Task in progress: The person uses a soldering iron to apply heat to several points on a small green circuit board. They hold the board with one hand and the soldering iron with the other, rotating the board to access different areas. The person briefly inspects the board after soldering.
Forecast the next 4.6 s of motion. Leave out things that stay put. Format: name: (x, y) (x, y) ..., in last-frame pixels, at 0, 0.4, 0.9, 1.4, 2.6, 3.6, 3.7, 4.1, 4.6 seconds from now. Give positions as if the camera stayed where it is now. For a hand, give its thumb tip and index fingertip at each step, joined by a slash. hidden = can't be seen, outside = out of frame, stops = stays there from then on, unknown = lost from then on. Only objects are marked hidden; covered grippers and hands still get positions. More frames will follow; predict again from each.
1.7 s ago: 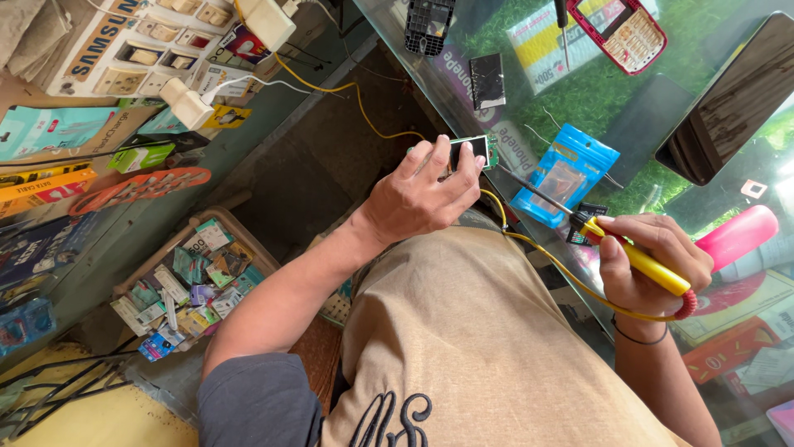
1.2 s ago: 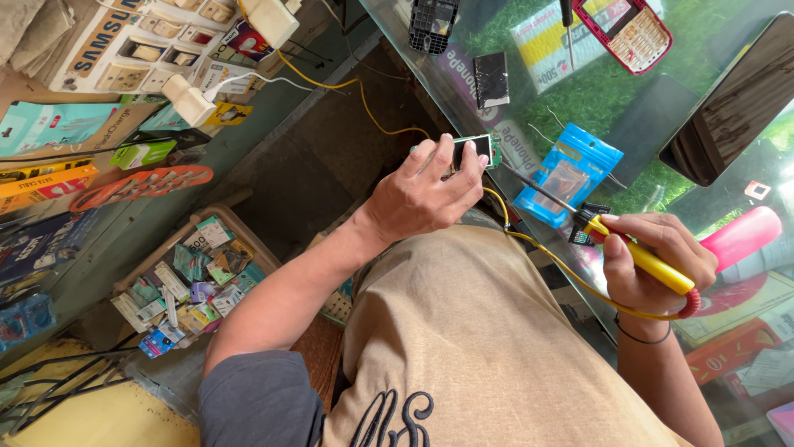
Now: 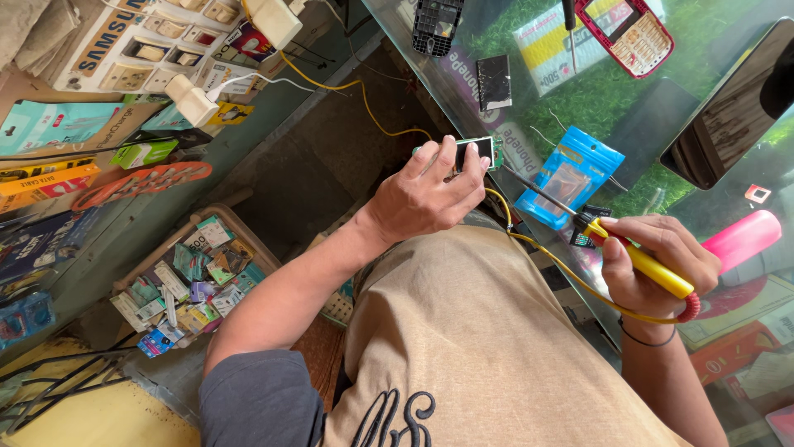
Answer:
right hand: (610, 225)/(617, 218) (603, 224)/(608, 216) (603, 225)/(608, 213) (599, 227)/(606, 213) (615, 214)/(622, 211) (607, 216)/(614, 208) (603, 219)/(611, 209) stops

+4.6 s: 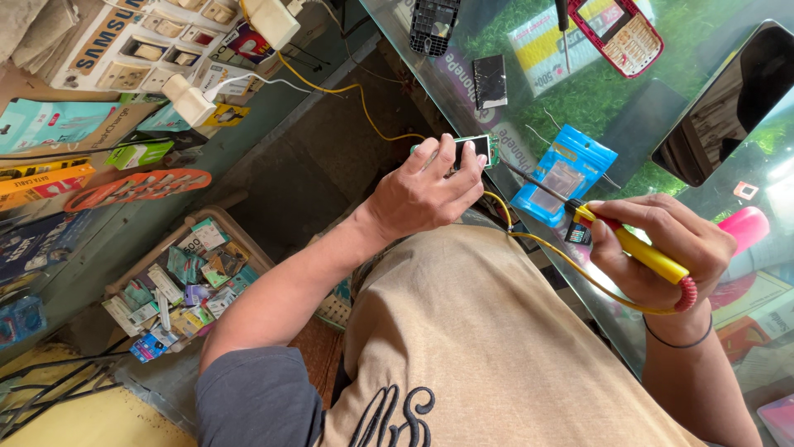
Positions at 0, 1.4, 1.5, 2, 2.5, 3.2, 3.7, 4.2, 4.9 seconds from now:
yellow soldering iron: (595, 221) (593, 221) (584, 220) (615, 232) (601, 233) (614, 241) (615, 244) (671, 247) (678, 248)
green phone circuit board with screen: (460, 153) (462, 153) (463, 153) (465, 154) (464, 156) (458, 156) (451, 155) (468, 207) (472, 220)
left hand: (472, 178)/(475, 161) (474, 177)/(477, 160) (475, 175)/(479, 160) (478, 177)/(479, 163) (473, 180)/(479, 164) (454, 170)/(472, 159) (452, 166)/(467, 155) (476, 213)/(476, 212) (486, 232)/(485, 234)
right hand: (595, 216)/(602, 202) (581, 217)/(602, 201) (577, 220)/(600, 202) (611, 218)/(625, 210) (595, 220)/(608, 209) (606, 230)/(625, 220) (620, 234)/(637, 226) (697, 269)/(686, 240) (708, 269)/(689, 244)

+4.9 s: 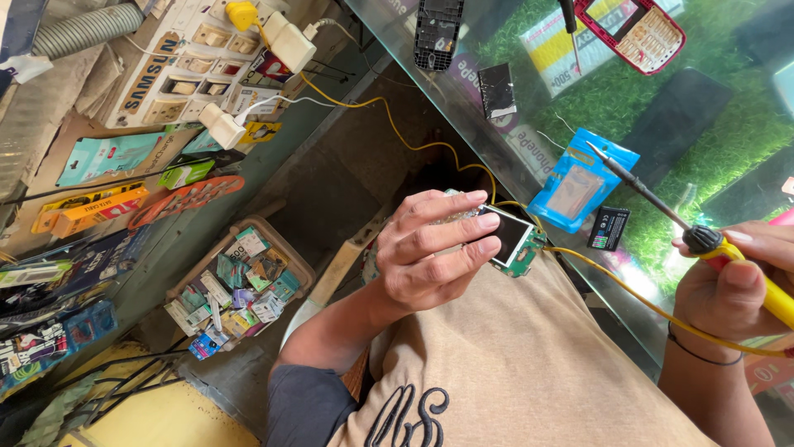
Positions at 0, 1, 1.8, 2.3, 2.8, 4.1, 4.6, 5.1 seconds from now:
yellow soldering iron: (717, 251) (714, 252) (714, 255) (630, 243) (583, 231) (576, 227) (593, 229) (571, 229)
green phone circuit board with screen: (481, 232) (481, 238) (472, 216) (473, 172) (475, 171) stops
left hand: (497, 243)/(492, 247) (497, 253)/(491, 259) (484, 216)/(476, 209) (479, 173)/(474, 148) (482, 173)/(481, 143) stops
right hand: (750, 275)/(731, 246) (748, 279)/(731, 247) (747, 279)/(728, 250) (633, 265)/(657, 236) (584, 236)/(604, 225) (577, 234)/(597, 219) (589, 229)/(614, 220) (570, 236)/(592, 229)

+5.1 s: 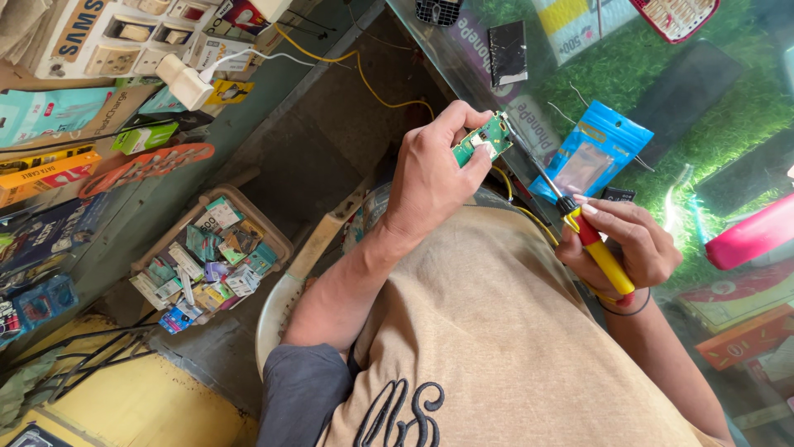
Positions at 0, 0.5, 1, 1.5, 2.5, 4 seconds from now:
yellow soldering iron: (569, 210) (565, 211) (562, 215) (565, 213) (591, 212) (576, 208)
right hand: (568, 217)/(591, 210) (559, 220)/(585, 211) (556, 219)/(582, 219) (563, 218)/(587, 215) (590, 216)/(611, 210) (576, 212)/(599, 207)

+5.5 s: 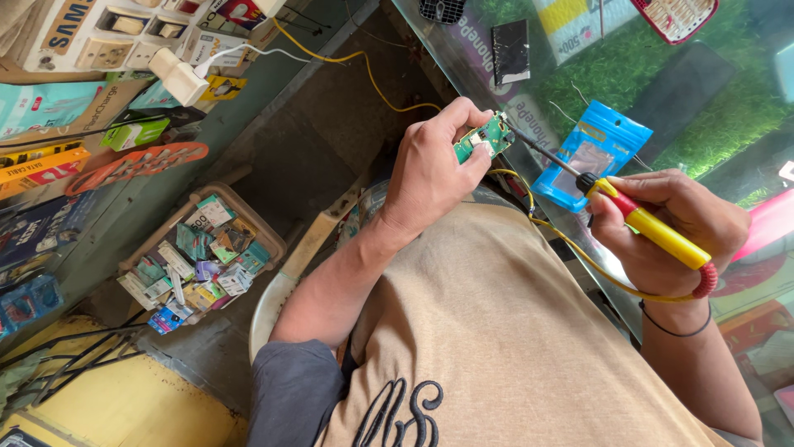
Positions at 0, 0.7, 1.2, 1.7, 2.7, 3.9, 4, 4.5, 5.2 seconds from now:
yellow soldering iron: (602, 194) (600, 193) (606, 206) (583, 212) (573, 209) (573, 219) (569, 220) stops
right hand: (596, 189)/(620, 187) (596, 188)/(620, 188) (600, 211)/(628, 195) (588, 219)/(590, 209) (576, 227)/(583, 202) (571, 233)/(578, 211) (568, 234)/(575, 212) (560, 238)/(572, 211) (559, 241)/(573, 211)

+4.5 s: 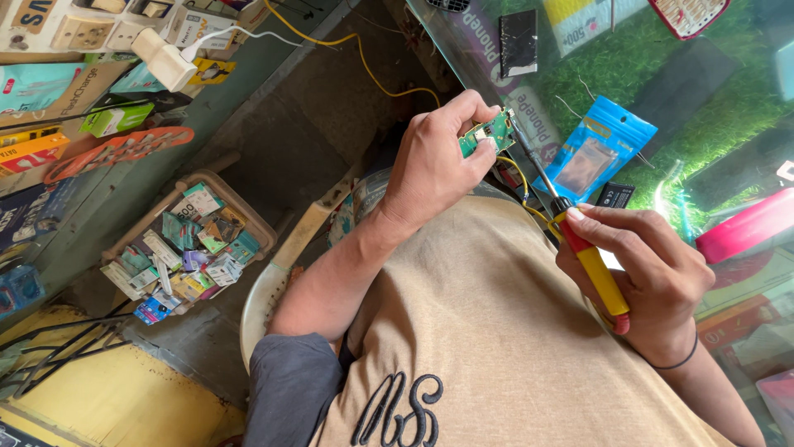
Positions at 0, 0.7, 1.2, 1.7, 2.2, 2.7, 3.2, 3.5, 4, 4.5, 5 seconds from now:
yellow soldering iron: (567, 220) (566, 221) (565, 216) (573, 225) (568, 222) (564, 224) (564, 224) (563, 226) (564, 226) (564, 226) (590, 224)
right hand: (560, 235)/(573, 209) (559, 238)/(575, 209) (560, 234)/(575, 207) (570, 241)/(587, 218) (564, 241)/(580, 218) (558, 242)/(578, 216) (562, 241)/(579, 219) (559, 234)/(579, 218) (558, 232)/(577, 215) (560, 238)/(578, 221) (583, 231)/(607, 218)

